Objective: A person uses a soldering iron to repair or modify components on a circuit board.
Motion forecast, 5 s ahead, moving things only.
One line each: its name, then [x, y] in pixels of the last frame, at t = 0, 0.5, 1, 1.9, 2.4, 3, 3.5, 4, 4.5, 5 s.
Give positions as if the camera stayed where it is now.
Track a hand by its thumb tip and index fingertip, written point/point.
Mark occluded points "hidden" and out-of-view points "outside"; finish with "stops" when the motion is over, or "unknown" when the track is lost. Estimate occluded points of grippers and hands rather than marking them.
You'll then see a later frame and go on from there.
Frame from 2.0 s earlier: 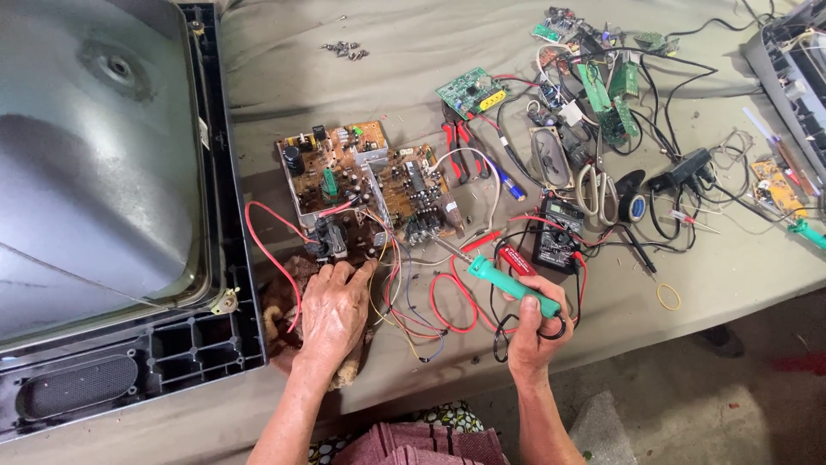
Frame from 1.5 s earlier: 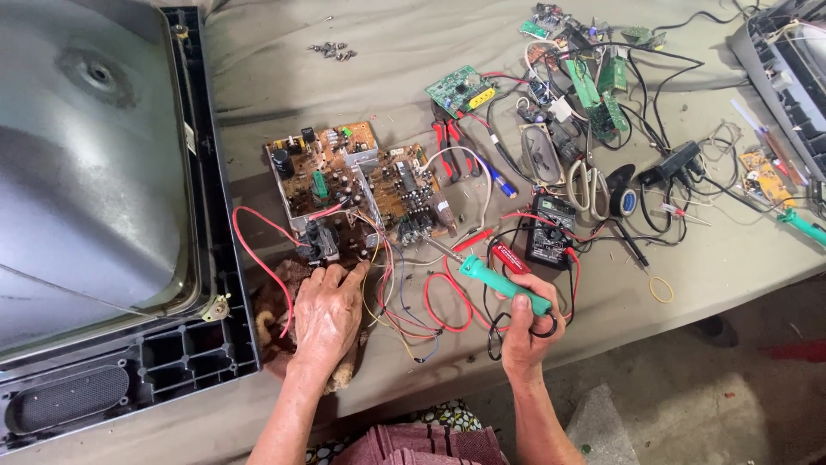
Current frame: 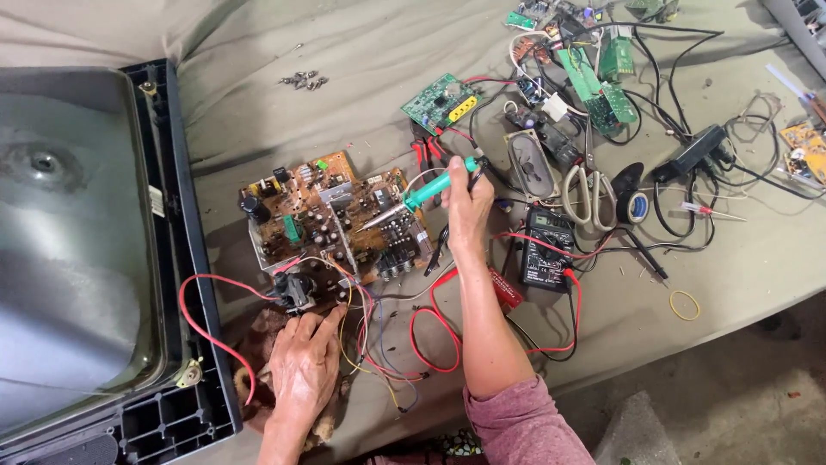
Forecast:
green-handled soldering iron: [421, 195] [416, 199] [412, 197] [409, 191] [401, 195] stops
right hand: [456, 162]/[444, 189] [447, 164]/[443, 196] [442, 159]/[434, 189] [439, 156]/[429, 185] [432, 160]/[422, 185] stops

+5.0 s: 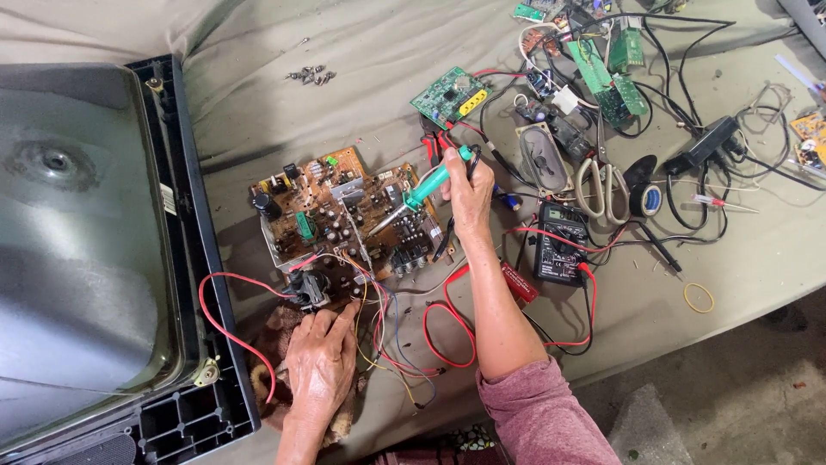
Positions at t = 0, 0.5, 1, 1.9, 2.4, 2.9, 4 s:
right hand: [451, 152]/[443, 182] [453, 151]/[443, 180] [453, 151]/[442, 181] [453, 154]/[444, 182] [451, 154]/[443, 184] [472, 150]/[455, 173] [456, 152]/[444, 177]

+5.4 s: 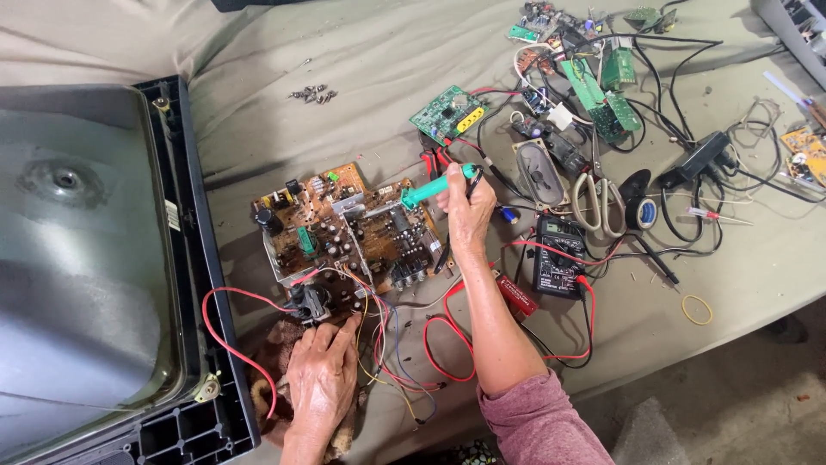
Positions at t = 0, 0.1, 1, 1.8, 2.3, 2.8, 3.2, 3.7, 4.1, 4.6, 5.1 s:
green-handled soldering iron: [421, 195] [419, 195] [420, 194] [420, 194] [420, 194] [419, 194] [419, 195] [422, 195] [420, 196] [421, 197] [440, 194]
right hand: [453, 168]/[441, 192] [452, 168]/[441, 193] [453, 169]/[442, 190] [453, 168]/[442, 188] [454, 169]/[443, 187] [454, 169]/[444, 191] [452, 169]/[442, 190] [456, 169]/[445, 197] [453, 170]/[442, 190] [456, 169]/[446, 193] [478, 166]/[463, 185]

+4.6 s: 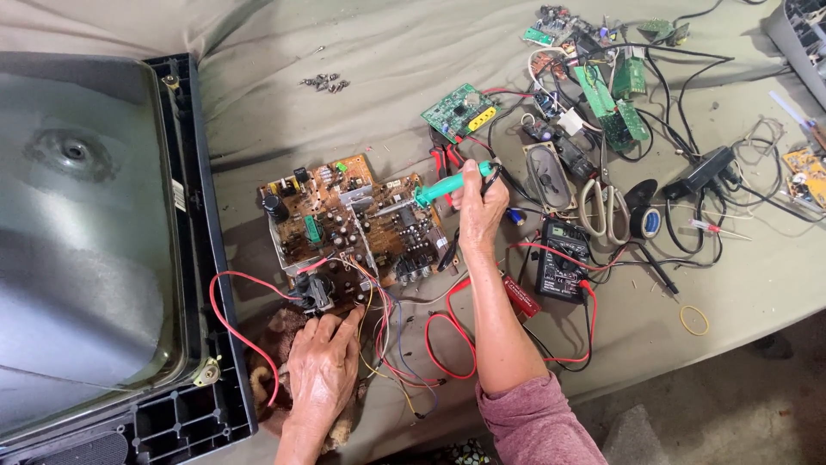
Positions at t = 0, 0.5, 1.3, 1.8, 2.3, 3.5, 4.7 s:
green-handled soldering iron: [434, 192] [452, 190] [446, 191] stops
right hand: [471, 167]/[459, 190] [494, 164]/[476, 183] [484, 169]/[472, 177] [475, 172]/[464, 185] [476, 171]/[466, 181] [476, 172]/[465, 191] [478, 172]/[469, 184]

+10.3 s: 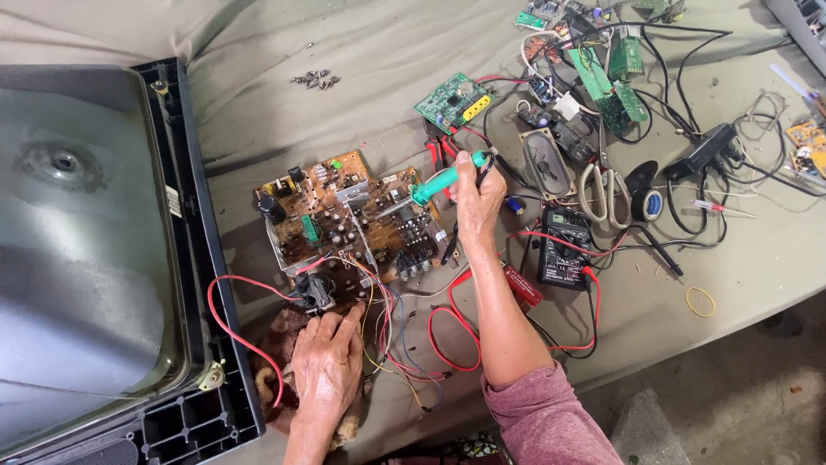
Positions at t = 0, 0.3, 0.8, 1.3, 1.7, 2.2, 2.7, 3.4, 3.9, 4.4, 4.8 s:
green-handled soldering iron: [431, 189] [430, 190] [432, 189] [438, 187] [429, 189] [426, 189] [429, 187] [413, 193] [416, 190] [440, 188] [425, 192]
right hand: [464, 157]/[455, 186] [463, 157]/[457, 191] [466, 157]/[456, 184] [475, 155]/[463, 190] [462, 158]/[452, 183] [458, 159]/[448, 185] [464, 159]/[452, 180] [441, 167]/[431, 175] [437, 171]/[429, 174] [470, 162]/[460, 178] [449, 164]/[442, 183]

